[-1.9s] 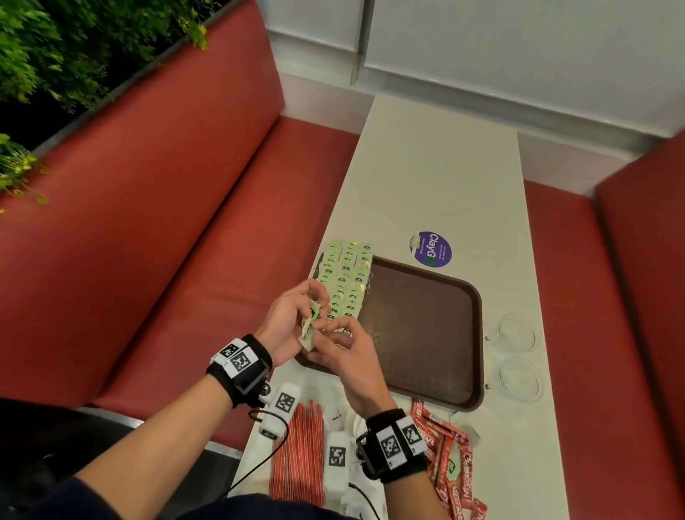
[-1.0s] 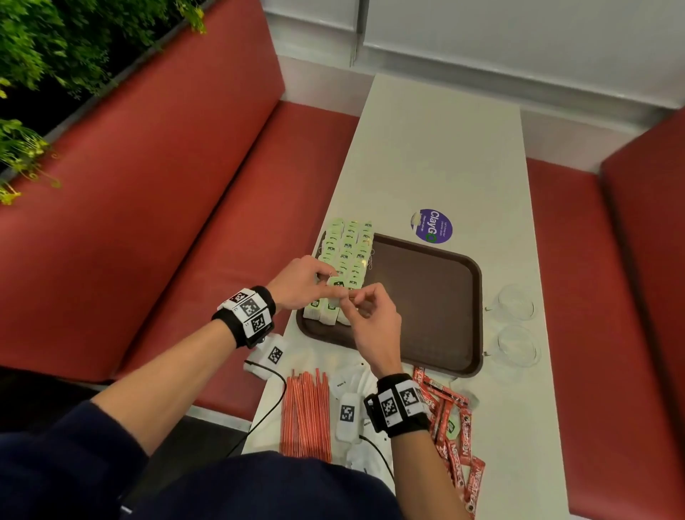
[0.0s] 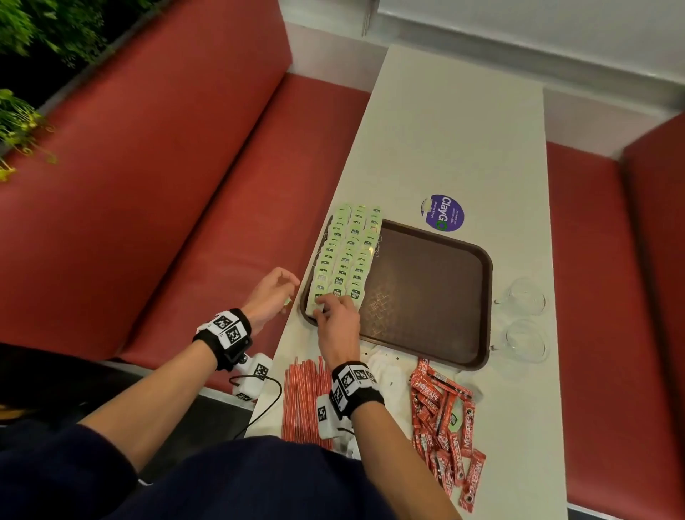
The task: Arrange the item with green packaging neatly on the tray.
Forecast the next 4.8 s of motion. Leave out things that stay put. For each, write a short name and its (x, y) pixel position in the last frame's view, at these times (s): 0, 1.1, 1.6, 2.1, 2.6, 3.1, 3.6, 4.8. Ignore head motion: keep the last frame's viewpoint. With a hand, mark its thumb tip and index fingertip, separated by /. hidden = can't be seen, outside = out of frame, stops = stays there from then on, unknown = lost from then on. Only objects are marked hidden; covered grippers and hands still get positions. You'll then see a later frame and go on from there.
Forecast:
green creamer cup: (287, 301) (321, 297) (340, 276) (338, 296) (333, 304) hidden hidden (334, 302)
green creamer cup: hidden hidden hidden hidden (298, 295) (329, 296) (346, 288) (354, 306)
left hand: (288, 292)/(298, 285) (323, 298)/(325, 284) (335, 287)/(334, 285) (299, 299)/(312, 288) (289, 308)/(309, 286) (330, 293)/(332, 285) (341, 301)/(341, 299) (327, 312)/(330, 297)
right hand: (320, 310)/(315, 301) (327, 293)/(330, 288) (339, 279)/(344, 279) (341, 297)/(343, 291) (333, 303)/(337, 294) (325, 309)/(331, 295) (353, 285)/(357, 281) (357, 312)/(365, 304)

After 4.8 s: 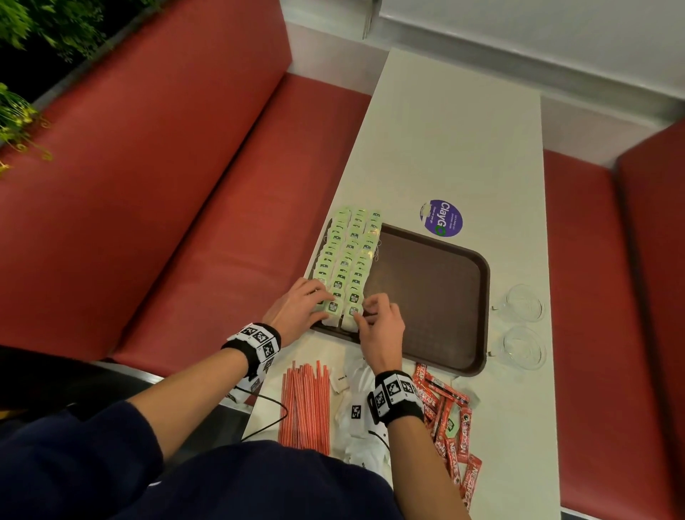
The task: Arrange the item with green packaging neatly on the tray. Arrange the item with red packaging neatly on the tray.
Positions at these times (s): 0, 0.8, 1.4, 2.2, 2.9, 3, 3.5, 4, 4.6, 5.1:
green creamer cup: (452, 425) (452, 425) (452, 425) (452, 425) (493, 425) (485, 419) (483, 428) (482, 436) (503, 424) (437, 380)
green creamer cup: (473, 398) (473, 398) hidden hidden hidden hidden (437, 408) (437, 403) (433, 382) (419, 354)
pile of red Nescafe sachets: (442, 416) (442, 416) (442, 416) (461, 487) (455, 481) (452, 474) (441, 405) stops
left hand: (326, 316)/(329, 301) (323, 319)/(328, 302) (335, 327)/(343, 325) (431, 415)/(430, 400) (478, 434)/(480, 415) (474, 430)/(472, 419) (452, 429)/(424, 416) (443, 412)/(439, 403) (434, 385)/(431, 386) (426, 362)/(424, 363)
right hand: (356, 316)/(364, 308) (348, 318)/(355, 309) (419, 321)/(420, 320) (453, 431)/(463, 421) (482, 424)/(490, 429) (499, 407)/(490, 416) (481, 401)/(485, 402) (482, 454)/(479, 445) (517, 417)/(516, 425) (434, 394)/(451, 386)

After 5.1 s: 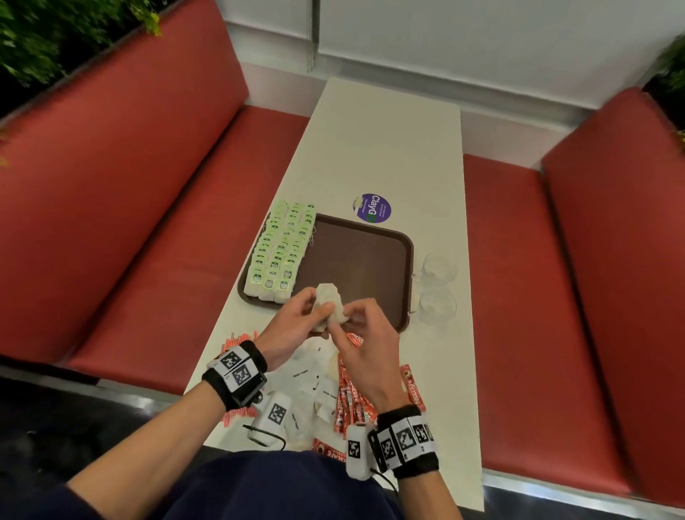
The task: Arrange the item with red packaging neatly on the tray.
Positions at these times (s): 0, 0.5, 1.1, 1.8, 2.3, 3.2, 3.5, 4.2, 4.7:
green creamer cup: (338, 315) (289, 289) (275, 276) (285, 288) (285, 287) hidden hidden hidden hidden
green creamer cup: (326, 298) (268, 274) (254, 261) (233, 264) (232, 263) (234, 268) (242, 270) (234, 274) (227, 269)
left hand: (331, 303)/(332, 306) (282, 269)/(271, 284) (268, 263)/(261, 270) (247, 268)/(243, 268) (246, 266)/(243, 265) (235, 274)/(238, 271) (238, 279)/(246, 274) (240, 280)/(233, 263) (233, 272)/(224, 265)
right hand: (331, 322)/(345, 313) (283, 294)/(288, 287) (270, 279)/(279, 274) (279, 296)/(295, 292) (281, 297)/(288, 293) (264, 288)/(274, 273) (255, 264)/(245, 257) (268, 274)/(271, 269) (271, 284)/(273, 275)

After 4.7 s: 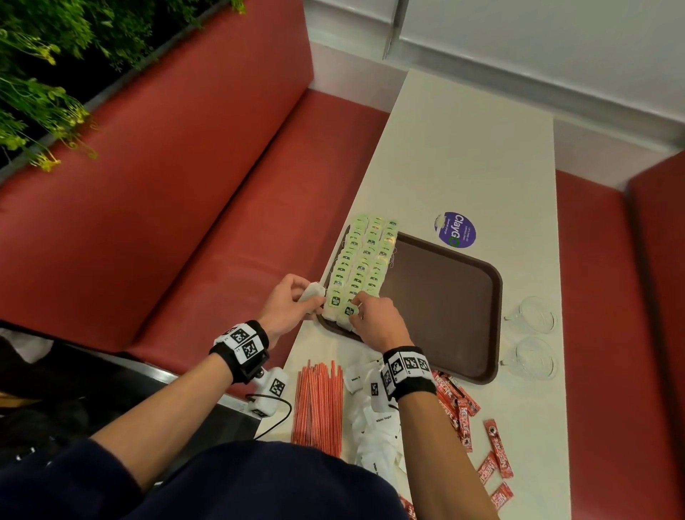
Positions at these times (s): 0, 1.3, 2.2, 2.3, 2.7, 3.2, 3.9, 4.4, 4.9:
green creamer cup: (312, 294) (331, 305) stops
pile of red Nescafe sachets: (456, 405) (456, 405) (456, 405) (456, 405) (456, 405) (456, 405) (482, 459) (474, 441) (466, 435)
left hand: (320, 299)/(310, 290) (320, 313)/(327, 309) (333, 313)/(332, 302) (333, 313)/(333, 302) (344, 321)/(347, 306) (425, 390)/(420, 376) (464, 467)/(468, 419) (451, 423)/(453, 415) (443, 440)/(460, 400)
right hand: (355, 313)/(355, 302) (336, 312)/(344, 295) (359, 325)/(370, 319) (360, 327)/(370, 321) (362, 325)/(369, 319) (482, 374)/(487, 378) (483, 441)/(498, 425) outside/(427, 503) (446, 491)/(462, 457)

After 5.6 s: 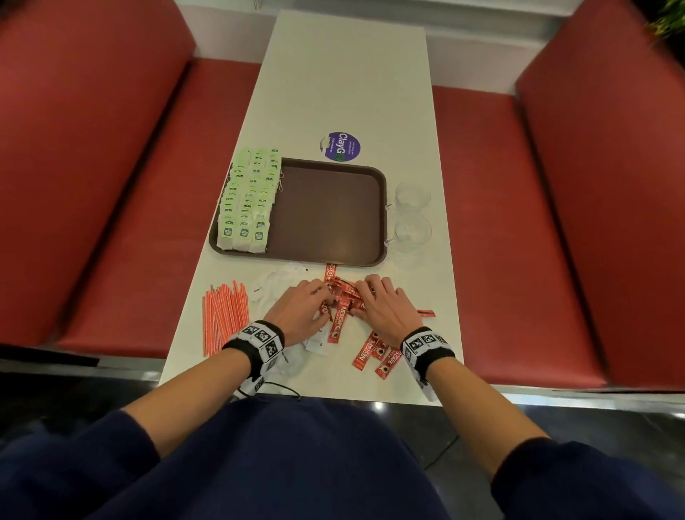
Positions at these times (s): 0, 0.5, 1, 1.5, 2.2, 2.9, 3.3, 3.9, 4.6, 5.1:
bunch of red Nescafe sachets: hidden (349, 273) (350, 219) (343, 227) (279, 175) (261, 169) (259, 149) (247, 170) (257, 170) (257, 161)
red Nescafe sachet: hidden hidden hidden hidden (300, 179) (283, 155) (286, 144) (298, 155) (292, 159) (282, 136)
red Nescafe sachet: hidden hidden hidden hidden hidden hidden hidden hidden (264, 174) (278, 169)
left hand: (330, 311)/(330, 300) (330, 289)/(329, 291) (369, 220)/(368, 220) (357, 233)/(362, 229) (284, 160)/(289, 160) (270, 160)/(269, 159) (284, 146)/(279, 150) (264, 173)/(255, 170) (264, 167)/(270, 170) (271, 160)/(275, 173)
right hand: (352, 309)/(363, 288) (365, 282)/(368, 277) (355, 238)/(349, 233) (343, 249)/(355, 247) (320, 187)/(319, 190) (298, 161)/(298, 162) (303, 159)/(303, 149) (309, 163)/(311, 157) (304, 164)/(309, 163) (285, 159)/(286, 158)

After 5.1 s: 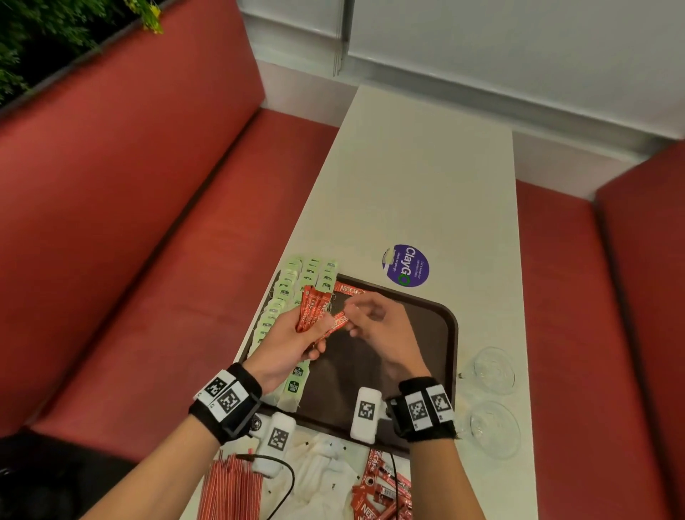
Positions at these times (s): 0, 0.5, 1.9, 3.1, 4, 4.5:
bunch of red Nescafe sachets: (312, 309) (319, 316) (305, 327) (311, 323) (308, 319) (289, 310)
red Nescafe sachet: (336, 323) (344, 347) (353, 294) stops
red Nescafe sachet: hidden hidden (311, 329) (330, 331) (341, 365) (340, 325)
left hand: (331, 316)/(330, 321) (343, 320)/(343, 322) (315, 328)/(322, 325) (327, 324)/(337, 323) (330, 324)/(331, 335) (311, 309)/(317, 310)
right hand: (347, 309)/(348, 304) (344, 308)/(345, 307) (368, 300)/(372, 296) (348, 313)/(345, 316) (335, 340)/(355, 332) (371, 333)/(373, 322)

